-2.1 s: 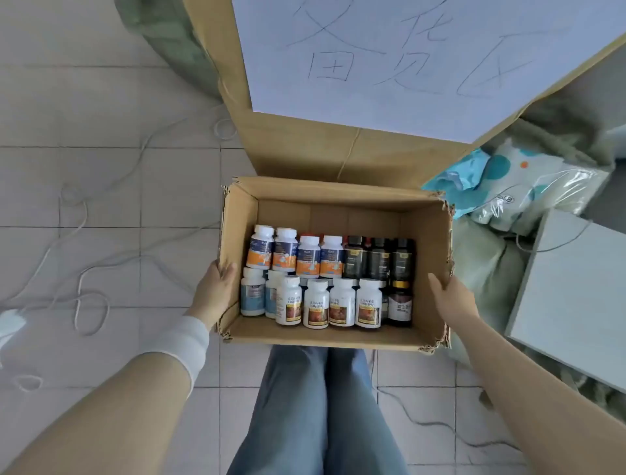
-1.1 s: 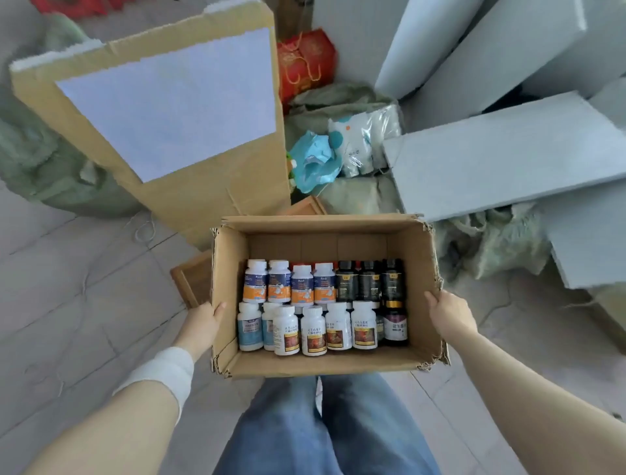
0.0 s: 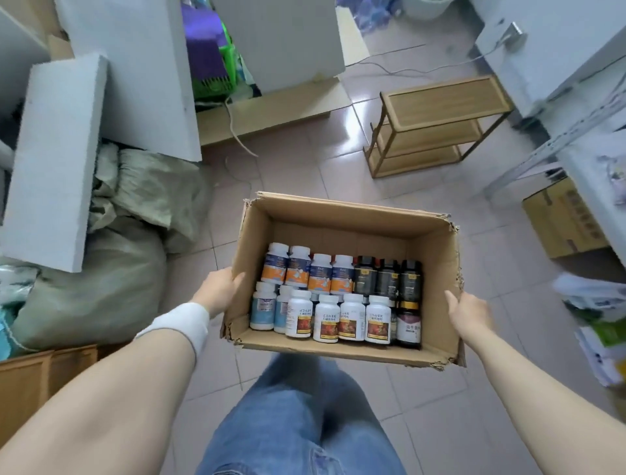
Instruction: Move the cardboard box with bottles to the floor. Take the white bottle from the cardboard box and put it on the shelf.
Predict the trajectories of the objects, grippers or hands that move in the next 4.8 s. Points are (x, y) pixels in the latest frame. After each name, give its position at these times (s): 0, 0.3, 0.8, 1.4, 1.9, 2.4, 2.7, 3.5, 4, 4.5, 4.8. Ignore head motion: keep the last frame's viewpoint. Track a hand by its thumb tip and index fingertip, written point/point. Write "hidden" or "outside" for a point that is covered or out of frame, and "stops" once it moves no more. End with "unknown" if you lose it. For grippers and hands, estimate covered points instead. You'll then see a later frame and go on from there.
open cardboard box: (346, 280) (408, 214) (489, 129) (513, 59) (485, 51) (472, 56) (480, 40) stops
white bottle with brown label: (378, 321) (432, 254) (511, 162) (542, 75) (513, 57) (501, 61) (502, 62) (500, 75) (551, 21) outside outside
white bottle with brown label: (352, 318) (408, 247) (489, 154) (523, 76) (499, 61) (488, 66) (489, 66) (482, 84) (526, 2) outside outside
white bottle with brown label: (327, 319) (382, 246) (462, 156) (499, 85) (481, 72) (473, 78) (473, 79) (473, 79) (473, 79) (473, 79) hidden
white bottle with brown label: (299, 315) (358, 236) (444, 143) (482, 79) (468, 71) (460, 77) (463, 79) (463, 79) (463, 79) hidden hidden
orange, blue and white bottle: (342, 276) (398, 220) (473, 147) (491, 83) (468, 73) (459, 78) (457, 77) (457, 77) hidden hidden hidden
orange, blue and white bottle: (320, 274) (379, 213) (455, 138) (476, 80) (456, 73) (447, 79) (446, 77) (446, 77) hidden hidden hidden
orange, blue and white bottle: (298, 268) (360, 201) (442, 123) (463, 70) (446, 68) (437, 74) (438, 74) (438, 74) hidden hidden hidden
orange, blue and white bottle: (275, 265) (341, 191) (428, 110) (452, 61) (436, 62) (429, 70) (431, 66) (431, 66) (431, 66) hidden hidden
black bottle: (365, 277) (421, 223) (496, 148) (512, 77) (484, 65) (473, 69) (473, 70) (473, 70) hidden hidden hidden
black bottle: (387, 280) (444, 229) (518, 153) (532, 74) (499, 59) (487, 63) (487, 63) (487, 63) hidden hidden hidden
left hand: (243, 271)/(242, 279) (316, 187)/(310, 198) (406, 102)/(397, 116) (438, 56)/(429, 70) (427, 60)/(420, 73) (421, 69)/(412, 82) (438, 47)/(423, 49) (480, 74)/(469, 80) (517, 1)/(511, 1) outside outside
right hand: (450, 290)/(458, 308) (509, 242)/(513, 263) (581, 161)/(580, 185) (589, 62)/(592, 81) (542, 42)/(546, 56) (525, 45)/(529, 56) (521, 43)/(533, 35) (497, 72)/(499, 78) (547, 23)/(543, 31) outside outside

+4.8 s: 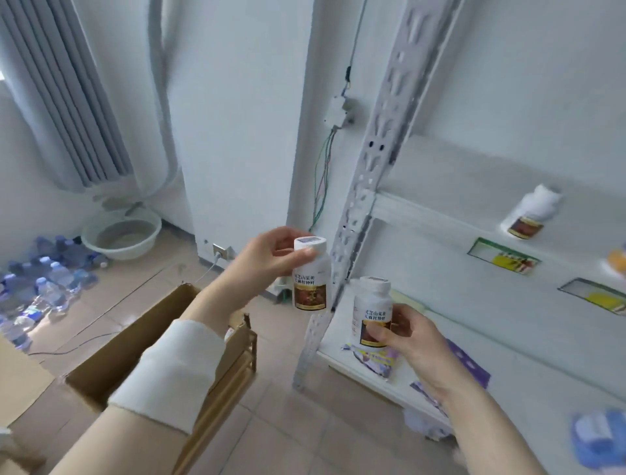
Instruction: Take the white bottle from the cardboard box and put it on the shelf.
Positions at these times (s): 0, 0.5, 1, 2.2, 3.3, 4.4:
white bottle with brown label: (373, 313) outside outside (508, 167) (511, 156) (511, 156)
white bottle with brown label: (311, 274) (549, 233) (546, 126) (508, 148) (508, 141) (508, 141)
left hand: (314, 251)/(317, 241) (611, 208)/(610, 190) (590, 98)/(591, 84) (528, 137)/(526, 128) (468, 163)/(466, 142) (133, 381)/(123, 381)
right hand: (364, 329)/(370, 312) outside outside (506, 167)/(518, 158) (547, 175)/(552, 149) (188, 351)/(191, 336)

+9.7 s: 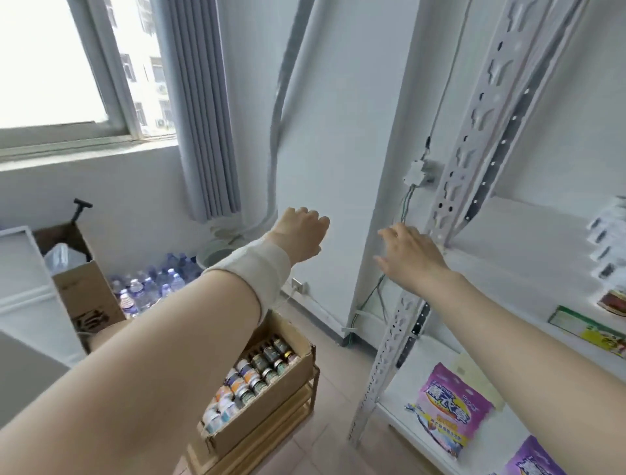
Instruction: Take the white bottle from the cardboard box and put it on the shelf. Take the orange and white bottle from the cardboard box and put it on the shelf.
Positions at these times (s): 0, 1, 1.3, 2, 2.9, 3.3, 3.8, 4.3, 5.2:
orange, blue and white bottle: hidden (244, 371) (244, 371) (243, 363) (300, 360) (473, 401) outside outside outside
orange, blue and white bottle: hidden (232, 379) (232, 379) (230, 373) (267, 339) (420, 340) outside outside outside
left hand: (320, 239)/(321, 219) (220, 371)/(215, 368) (227, 368)/(222, 366) (227, 366)/(223, 363) (267, 319)/(272, 321) (439, 313)/(434, 317) outside outside outside
right hand: (374, 251)/(382, 228) (250, 356)/(249, 349) (240, 367)/(237, 355) (243, 366)/(237, 353) (292, 355)/(301, 354) (480, 410)/(461, 391) outside outside outside

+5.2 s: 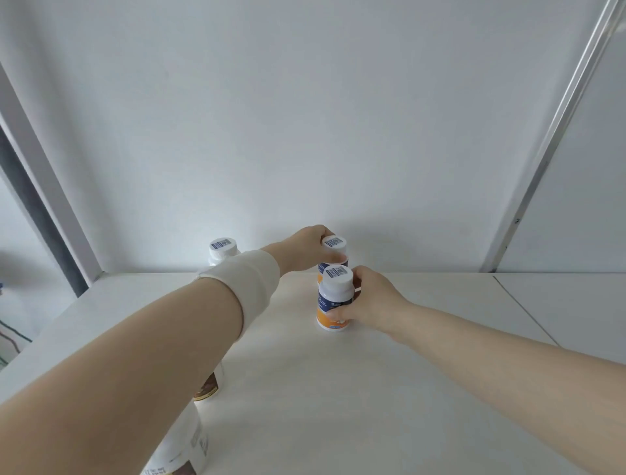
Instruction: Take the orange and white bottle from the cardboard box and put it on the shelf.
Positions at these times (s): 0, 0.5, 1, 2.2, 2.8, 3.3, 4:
left hand: (345, 257)/(336, 244) (347, 248)/(329, 226) (277, 275)/(277, 221) unknown
right hand: (324, 314)/(336, 282) (332, 316)/(351, 273) (391, 330)/(392, 264) unknown

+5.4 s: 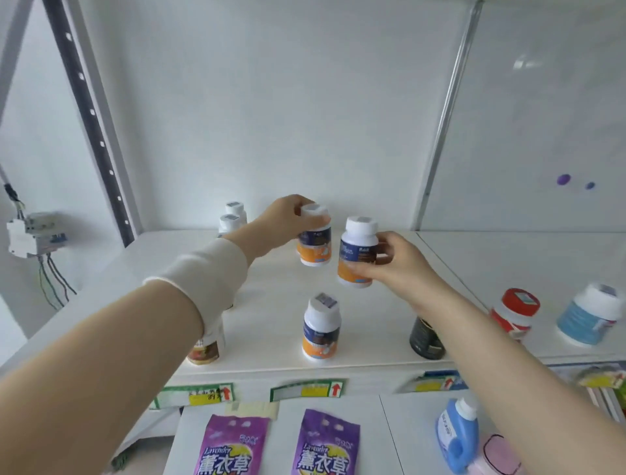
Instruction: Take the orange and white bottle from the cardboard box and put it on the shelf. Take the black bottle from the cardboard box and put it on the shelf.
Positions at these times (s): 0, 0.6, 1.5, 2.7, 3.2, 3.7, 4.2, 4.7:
orange, blue and white bottle: (358, 252) (312, 280) (313, 279) hidden hidden hidden hidden hidden
orange, blue and white bottle: (314, 235) (310, 251) (311, 249) hidden hidden hidden hidden hidden
left hand: (327, 219)/(319, 211) (321, 248)/(315, 238) (292, 223)/(290, 197) unknown
right hand: (344, 262)/(359, 236) (299, 296)/(313, 269) (329, 236)/(346, 214) outside outside outside outside outside

